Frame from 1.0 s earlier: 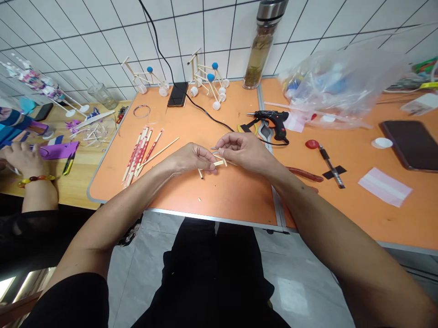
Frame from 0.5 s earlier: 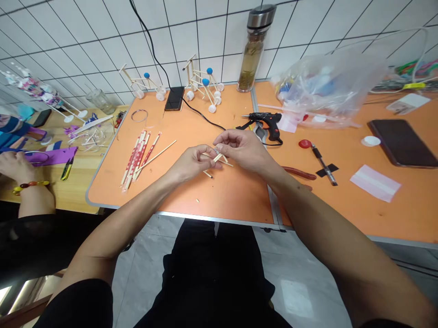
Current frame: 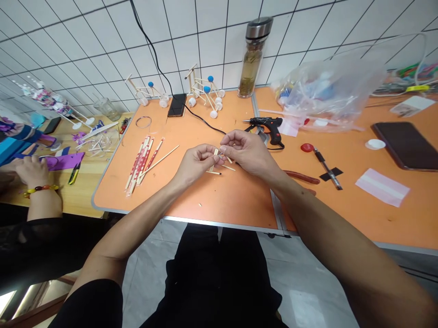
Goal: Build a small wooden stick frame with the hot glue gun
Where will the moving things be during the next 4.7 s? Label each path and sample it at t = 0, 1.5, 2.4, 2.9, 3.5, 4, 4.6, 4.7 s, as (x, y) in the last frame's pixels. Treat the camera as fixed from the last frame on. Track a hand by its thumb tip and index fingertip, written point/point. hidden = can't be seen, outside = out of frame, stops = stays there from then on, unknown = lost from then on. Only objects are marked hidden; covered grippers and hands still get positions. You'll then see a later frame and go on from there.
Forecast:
T-shaped wooden stick frame: (214, 162) (201, 155) (209, 163) (209, 163) (209, 165) (209, 165) stops
short wooden stick: (224, 156) (217, 141) (212, 148) (213, 148) (213, 150) (213, 151) (209, 149) (209, 149)
left hand: (226, 155)/(219, 155) (210, 145)/(208, 145) (221, 153)/(219, 154) (218, 151)/(218, 153) (218, 151)/(217, 154) (217, 149)/(216, 155) (213, 147)/(211, 153) (212, 147)/(211, 153)
right hand: (216, 150)/(223, 146) (224, 147)/(220, 147) (222, 150)/(216, 154) (223, 151)/(215, 153) (221, 154)/(219, 153) (221, 155)/(218, 154) (218, 151)/(216, 149) (216, 153)/(214, 150)

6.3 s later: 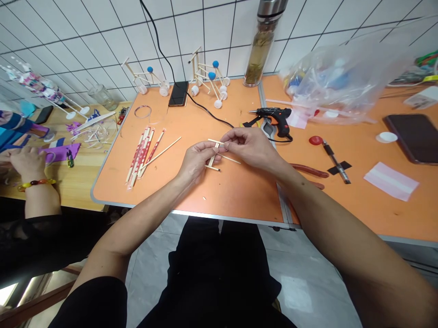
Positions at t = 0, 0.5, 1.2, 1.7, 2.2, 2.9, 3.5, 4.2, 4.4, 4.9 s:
T-shaped wooden stick frame: (213, 158) (213, 156) (213, 157) (214, 158) (213, 143) (213, 142) (213, 142) (213, 143) (212, 142) (203, 134)
short wooden stick: (216, 141) (217, 141) (218, 141) (219, 142) (219, 128) (217, 127) (217, 128) (216, 128) (217, 125) (221, 172)
left hand: (223, 147)/(221, 147) (221, 147)/(222, 146) (222, 148)/(223, 146) (224, 148)/(223, 147) (220, 136)/(220, 133) (220, 134)/(219, 132) (221, 134)/(221, 132) (219, 134)/(220, 132) (218, 134)/(218, 132) (209, 124)/(205, 125)
right hand: (223, 147)/(221, 146) (225, 146)/(221, 145) (225, 146)/(222, 145) (222, 146)/(225, 144) (220, 133)/(225, 128) (217, 131)/(222, 126) (218, 132)/(222, 126) (217, 133)/(222, 126) (218, 130)/(224, 122) (231, 170)/(228, 171)

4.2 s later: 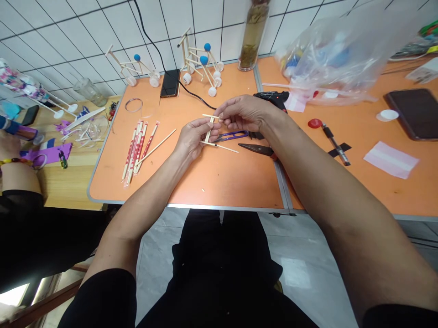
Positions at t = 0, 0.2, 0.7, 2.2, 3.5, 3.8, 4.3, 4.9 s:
T-shaped wooden stick frame: (209, 133) (208, 133) (198, 125) (202, 125) stops
short wooden stick: (211, 117) (212, 113) (219, 162) (217, 168) stops
black hot glue gun: (276, 98) (276, 98) (276, 98) (272, 78) (238, 83) stops
left hand: (215, 123)/(215, 121) (214, 123)/(213, 121) (203, 114)/(200, 115) (209, 113)/(205, 115) (210, 111)/(207, 113) stops
right hand: (212, 123)/(217, 115) (214, 119)/(219, 111) (229, 160)/(226, 161) (276, 94)/(286, 79) (237, 96)/(243, 106) stops

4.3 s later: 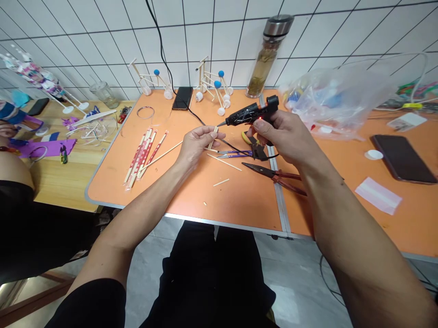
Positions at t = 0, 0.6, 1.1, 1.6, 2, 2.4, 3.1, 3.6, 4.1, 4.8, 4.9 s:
black hot glue gun: (255, 112) (255, 113) (255, 113) (255, 112) (256, 111) (256, 111) (257, 110) (281, 116) (277, 123) (283, 129) (283, 129)
right hand: (252, 121)/(252, 134) (251, 121)/(253, 132) (251, 122)/(254, 131) (251, 121)/(255, 129) (252, 121)/(256, 129) (253, 120)/(256, 129) (251, 118)/(257, 127) (277, 118)/(284, 112) (276, 127)/(279, 122) (229, 177)/(232, 184) (227, 176)/(230, 184)

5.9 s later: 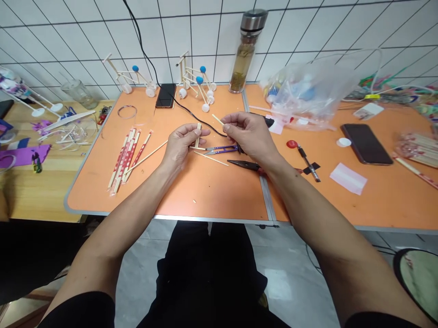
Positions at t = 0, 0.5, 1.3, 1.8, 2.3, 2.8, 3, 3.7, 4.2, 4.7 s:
short wooden stick: (218, 120) (214, 103) (207, 121) (204, 124) stops
right hand: (217, 126)/(221, 123) (214, 114)/(218, 113) (214, 126)/(214, 125) (213, 127)/(209, 126) (212, 128)/(210, 125) (209, 130)/(213, 127) stops

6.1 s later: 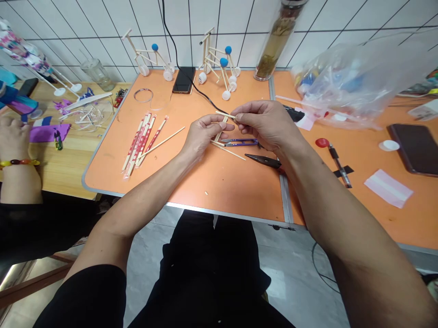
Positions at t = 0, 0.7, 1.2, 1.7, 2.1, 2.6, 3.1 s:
right hand: (228, 120)/(235, 116) (229, 121)/(235, 117) (228, 122)/(236, 117) (226, 120)/(235, 117) (229, 121)/(235, 117) (229, 109)/(236, 114) (227, 113)/(233, 114)

